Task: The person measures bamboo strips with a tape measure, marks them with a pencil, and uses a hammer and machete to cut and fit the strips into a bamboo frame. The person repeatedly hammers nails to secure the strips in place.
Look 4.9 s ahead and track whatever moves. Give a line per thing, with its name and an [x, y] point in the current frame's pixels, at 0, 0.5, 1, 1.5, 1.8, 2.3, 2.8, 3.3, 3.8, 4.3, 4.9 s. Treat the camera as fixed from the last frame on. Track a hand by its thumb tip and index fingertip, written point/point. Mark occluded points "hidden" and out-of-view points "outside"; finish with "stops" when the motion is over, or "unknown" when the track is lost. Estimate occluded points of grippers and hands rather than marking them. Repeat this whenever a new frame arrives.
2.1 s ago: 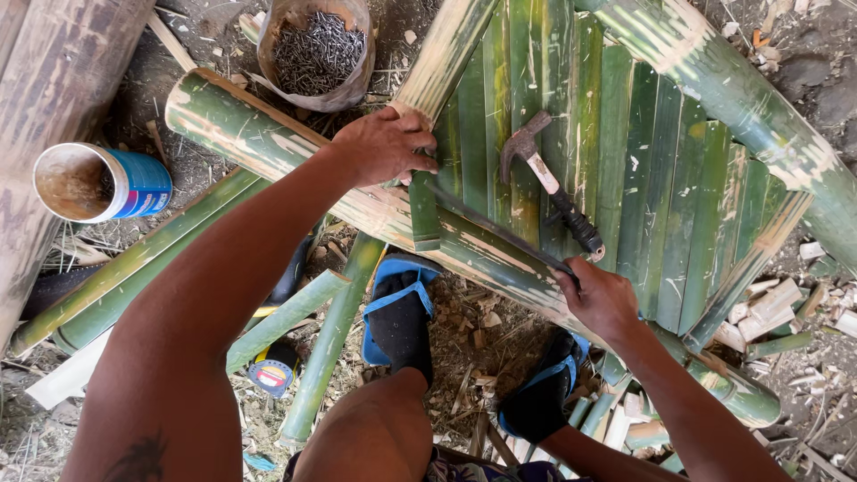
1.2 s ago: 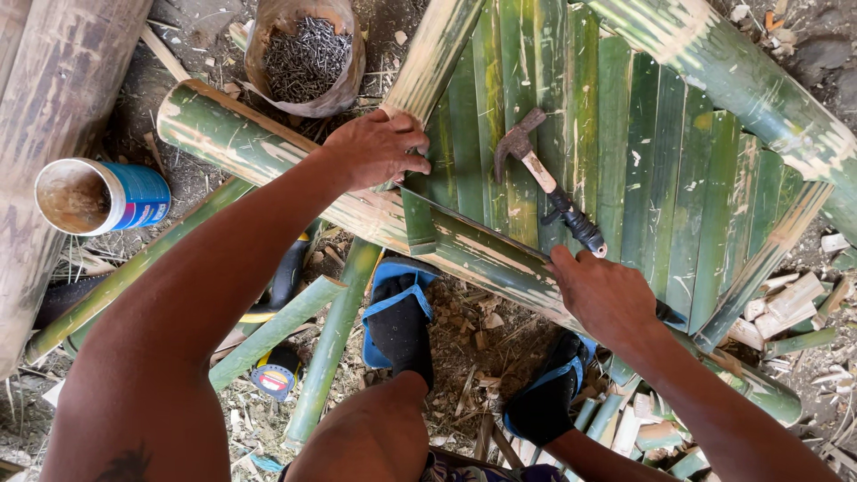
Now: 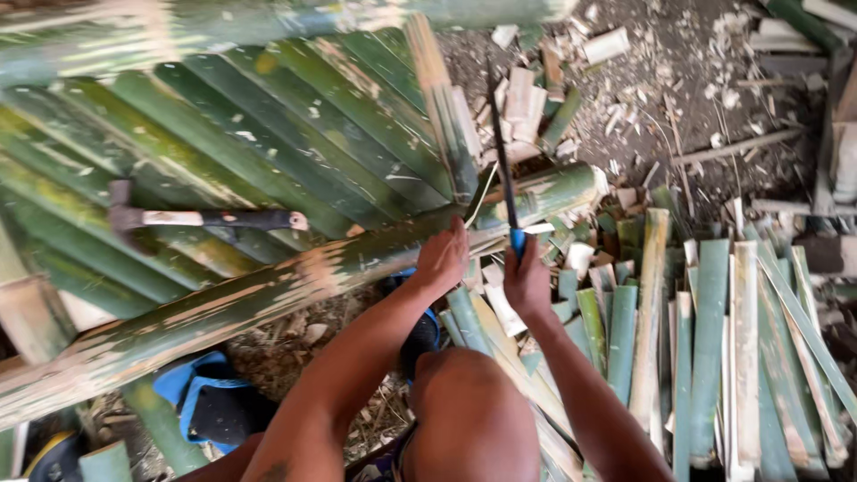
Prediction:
machete with blue and black handle: [506, 181] [484, 184] [482, 181] [526, 161] [488, 183] [461, 175] [437, 180] [406, 187] stops
claw hammer: [201, 218] [201, 218] [201, 218] [201, 218] [201, 218] [201, 218] [201, 218] [201, 218] [201, 218] [201, 218] [179, 289]
short green bamboo piece: [475, 201] [500, 195] [500, 187] [492, 208] [475, 218] [356, 233] outside outside outside outside outside
left hand: [462, 237]/[453, 219] [475, 240]/[469, 236] [476, 234]/[469, 230] [472, 249]/[466, 242] [466, 255]/[462, 244] [348, 231]/[346, 204] outside outside outside outside [53, 324]/[51, 316]
right hand: [508, 248]/[521, 236] [498, 253]/[509, 238] [493, 241]/[506, 232] [513, 261]/[528, 245] [495, 253]/[507, 249] [464, 229]/[475, 200] [186, 260]/[176, 245] [56, 317]/[14, 284] [42, 318]/outside [69, 259]/[40, 233] [185, 310]/[192, 305]

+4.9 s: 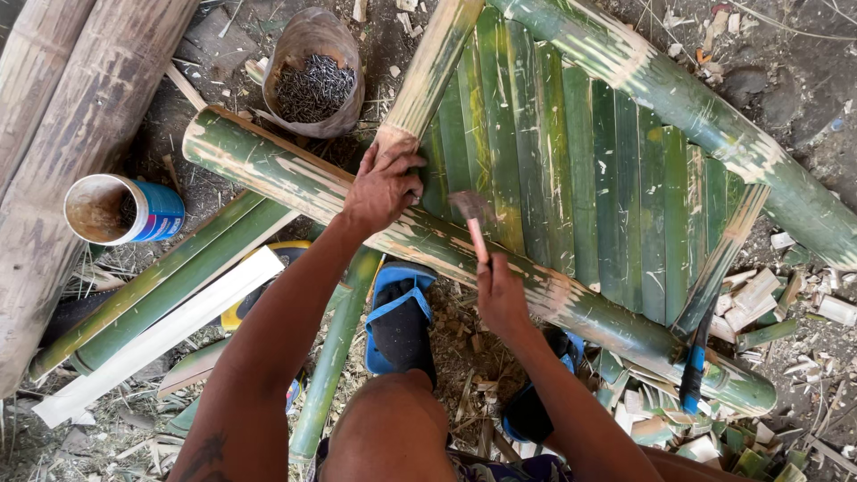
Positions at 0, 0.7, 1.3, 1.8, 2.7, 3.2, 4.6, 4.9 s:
claw hammer: [481, 250] [461, 255] [465, 248] [466, 248] [454, 236] [456, 235] [449, 234] [447, 226]
left hand: [412, 205]/[415, 199] [404, 202]/[418, 179] [402, 196]/[421, 183] [397, 194]/[419, 183] [327, 107]/[318, 105] [309, 85]/[309, 84] [410, 201]/[406, 129] [407, 202]/[403, 123]
right hand: [483, 271]/[484, 270] [456, 267]/[459, 262] [458, 257]/[467, 245] [458, 261]/[466, 259] [447, 240]/[452, 244] [448, 240]/[451, 242] [442, 253]/[451, 249] [442, 244]/[450, 243]

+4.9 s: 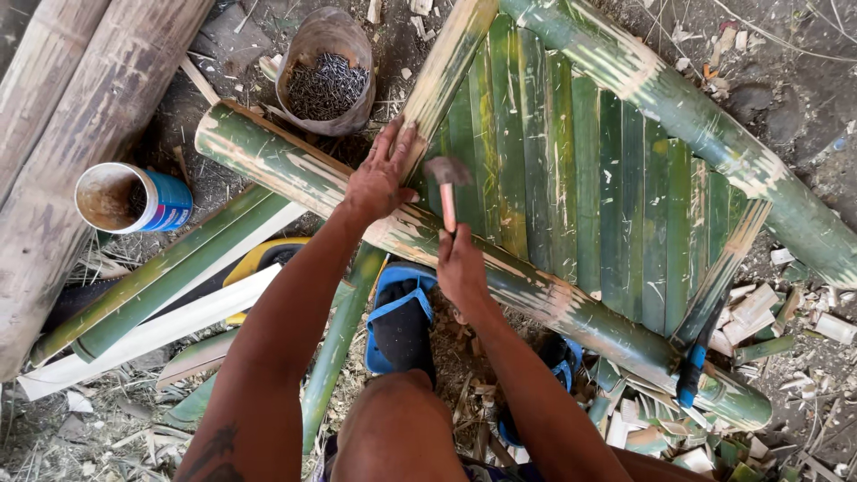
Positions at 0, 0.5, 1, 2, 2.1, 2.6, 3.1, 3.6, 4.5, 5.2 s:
claw hammer: [450, 225] [448, 226] [497, 189] [518, 225] stops
yellow and black tape measure: [280, 382] [280, 382] [280, 382] [325, 354] [339, 314] [545, 257] [505, 335] [453, 272] [470, 287] [481, 287]
yellow pencil: hidden hidden hidden [366, 323] [395, 308] [617, 276] [595, 336] [651, 355] [575, 297] [576, 305]
left hand: [412, 199]/[412, 119] [393, 177]/[413, 117] [354, 197]/[368, 174] [327, 396]/[314, 347] [345, 361]/[321, 324] [562, 340]/[567, 273] [573, 344]/[547, 335] [522, 275]/[503, 255] [514, 277]/[499, 266] [509, 274]/[502, 264]
right hand: [444, 244]/[452, 243] [445, 245]/[455, 243] [491, 214]/[500, 198] [376, 331]/[374, 323] [379, 320]/[378, 309] [576, 293]/[580, 285] [573, 342]/[582, 318] [650, 356]/[654, 353] [576, 317]/[567, 306] [562, 303]/[563, 298]

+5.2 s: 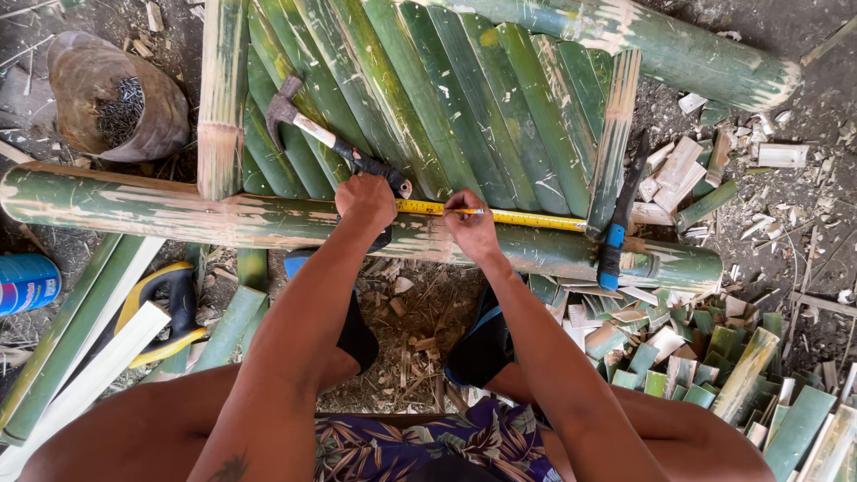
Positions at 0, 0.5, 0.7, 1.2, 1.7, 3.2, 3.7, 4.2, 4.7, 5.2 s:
yellow and black tape measure: [380, 233] [379, 235] [380, 235] [377, 233] [295, 219] [398, 175] [398, 45] [416, 52] [347, 206] [330, 163]
yellow pencil: [465, 212] [459, 209] [459, 210] [470, 206] [490, 236] [509, 140] [628, 66] [636, 67] [472, 139] [584, 115]
left hand: [382, 208]/[376, 201] [384, 209]/[375, 202] [384, 206]/[376, 201] [391, 204]/[372, 202] [334, 179]/[315, 193] [446, 157]/[436, 134] [435, 8]/[415, 0] outside [385, 171]/[366, 165] [367, 124]/[350, 111]
right hand: [450, 215]/[449, 210] [442, 214]/[443, 214] [442, 214]/[443, 215] [450, 210]/[455, 212] [491, 220]/[469, 235] [492, 168]/[495, 162] [614, 58]/[606, 71] [625, 56]/[616, 68] [449, 143]/[446, 152] [566, 103]/[558, 116]

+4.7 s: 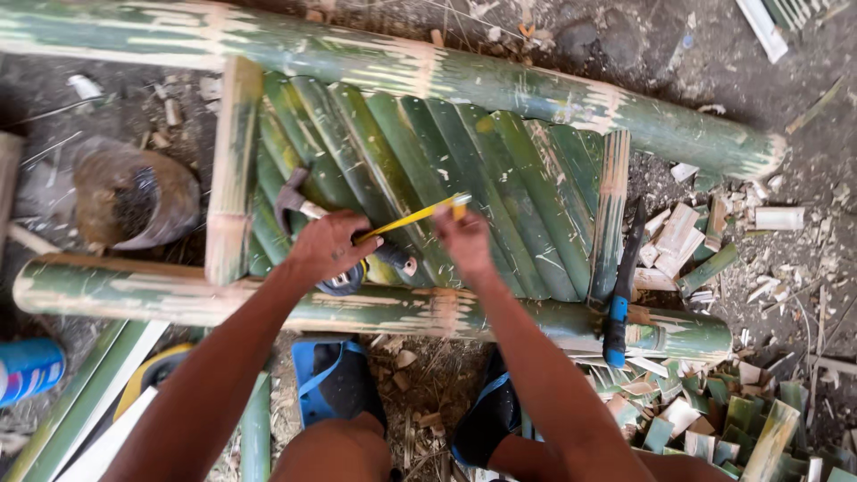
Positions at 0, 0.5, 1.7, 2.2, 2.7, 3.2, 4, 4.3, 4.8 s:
yellow and black tape measure: [343, 276] [323, 286] [442, 68] [424, 58] [424, 32] [424, 16] [368, 105] [163, 351] outside
yellow pencil: [459, 209] [563, 186] [541, 136] [473, 108] [474, 101] [477, 93] [469, 155] [362, 234] [267, 371]
left hand: [378, 243]/[361, 237] [360, 204]/[345, 191] [439, 101]/[409, 86] [437, 99]/[408, 83] [430, 84]/[419, 76] [431, 83]/[417, 79] [387, 111]/[380, 118] [252, 250]/[254, 248] [237, 411]/[232, 397]
right hand: [438, 213]/[436, 221] [545, 173]/[539, 185] [562, 126]/[536, 132] [467, 113]/[467, 112] [468, 106]/[469, 102] [471, 99]/[472, 95] [464, 153]/[467, 147] [363, 233]/[365, 228] [291, 374]/[300, 358]

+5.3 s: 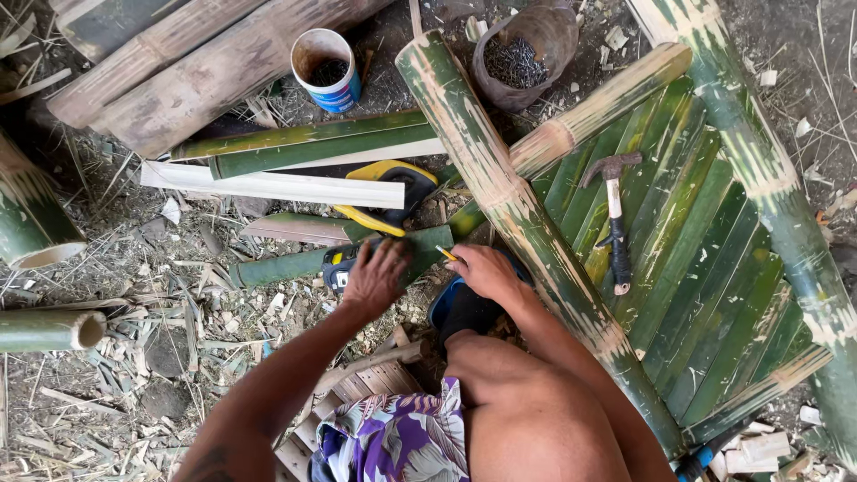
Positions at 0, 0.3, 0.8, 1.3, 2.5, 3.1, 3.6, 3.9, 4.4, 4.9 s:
yellow pencil: [449, 254] [454, 252] [446, 264] [383, 325] [383, 325] [383, 325] [383, 325] hidden hidden hidden
blue and white plastic cup: [327, 71] [327, 71] [327, 71] [327, 71] [329, 93] [457, 209] [491, 237] [543, 350] hidden hidden
long narrow green bamboo strip: [408, 265] [368, 268] [345, 279] [410, 283] [410, 283] [410, 283] [410, 283] hidden hidden hidden
left hand: [402, 290]/[404, 254] [369, 284]/[388, 251] [407, 266]/[414, 251] [470, 234]/[478, 228] [338, 140]/[316, 93] [439, 226]/[443, 226] [484, 248]/[490, 223] [697, 370]/[710, 355] outside outside
right hand: [450, 264]/[454, 259] [464, 259]/[460, 253] [455, 266]/[455, 260] [545, 253]/[541, 241] [538, 272]/[534, 253] [556, 255]/[551, 237] [671, 297]/[666, 282] [749, 427]/[751, 404] outside outside

